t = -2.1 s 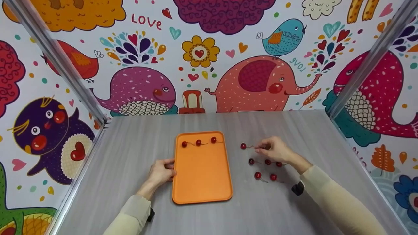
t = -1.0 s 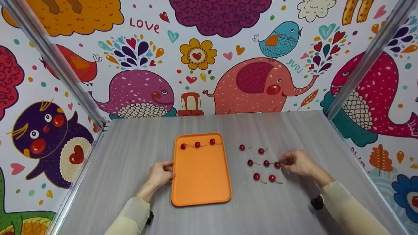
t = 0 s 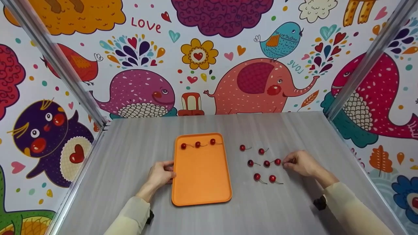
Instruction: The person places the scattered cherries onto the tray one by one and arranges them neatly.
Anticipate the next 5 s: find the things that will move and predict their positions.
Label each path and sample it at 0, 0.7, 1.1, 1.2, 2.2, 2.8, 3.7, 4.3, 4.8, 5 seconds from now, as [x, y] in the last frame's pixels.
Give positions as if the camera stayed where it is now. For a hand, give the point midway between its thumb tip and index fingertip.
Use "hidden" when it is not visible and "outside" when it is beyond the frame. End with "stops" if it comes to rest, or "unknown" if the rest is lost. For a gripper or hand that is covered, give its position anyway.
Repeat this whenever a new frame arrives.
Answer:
red cherry with stem: [278, 162] [282, 160] [281, 158] [280, 157] [259, 151] [248, 153] [220, 153] [205, 151] [194, 150] [190, 153]
right hand: [282, 168] [288, 167] [287, 163] [287, 162] [267, 157] [255, 158] [228, 156] [213, 154] [200, 154] [196, 157]

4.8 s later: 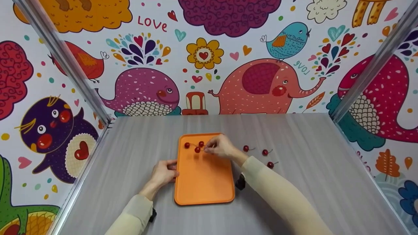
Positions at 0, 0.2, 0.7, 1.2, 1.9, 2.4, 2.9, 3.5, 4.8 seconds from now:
red cherry with stem: [197, 149] [193, 153] [187, 155] stops
right hand: [204, 154] [199, 156] [193, 158] [193, 158] [193, 159] [193, 158] [196, 157] [209, 153] [248, 157]

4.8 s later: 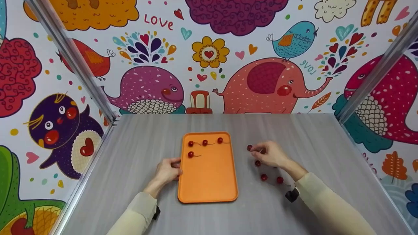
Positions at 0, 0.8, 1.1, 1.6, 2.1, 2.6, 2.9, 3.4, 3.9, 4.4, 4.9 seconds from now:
dark red cherry with stem: [274, 165] [274, 165] [274, 165] [273, 162] [270, 160] [265, 156] [260, 155] [250, 153] [239, 151] [231, 151] [222, 152]
right hand: [252, 156] [282, 164] [284, 166] [282, 167] [280, 165] [275, 162] [270, 161] [260, 158] [250, 155] [241, 154] [232, 155]

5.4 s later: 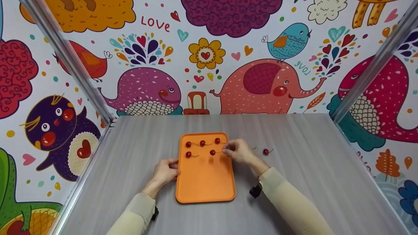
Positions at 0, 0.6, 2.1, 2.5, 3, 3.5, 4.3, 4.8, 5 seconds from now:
dark red cherry with stem: [212, 153] [204, 153] stops
right hand: [222, 154] [213, 153] [211, 156] [217, 151] [239, 145] [263, 146] [268, 157] stops

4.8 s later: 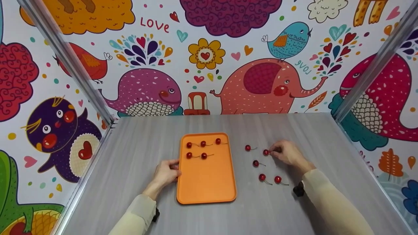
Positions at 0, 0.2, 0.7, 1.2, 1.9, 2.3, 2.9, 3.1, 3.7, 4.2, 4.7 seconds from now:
red cherry with stem: [266, 152] [266, 152] [267, 157] [264, 154] [253, 143] [243, 143] [232, 145] [228, 146] [222, 152] [220, 153] [218, 153]
right hand: [270, 156] [272, 157] [275, 159] [273, 155] [263, 146] [253, 146] [241, 147] [238, 148] [231, 152] [228, 153] [227, 154]

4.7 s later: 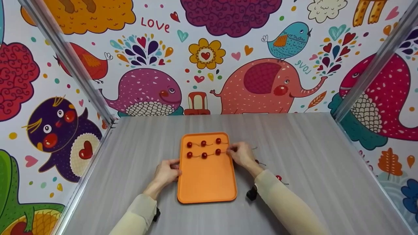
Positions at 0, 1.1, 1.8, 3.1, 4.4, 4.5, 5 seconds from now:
right hand: [227, 153] [238, 150] [255, 150] [282, 182] [279, 183] [279, 181] [278, 178]

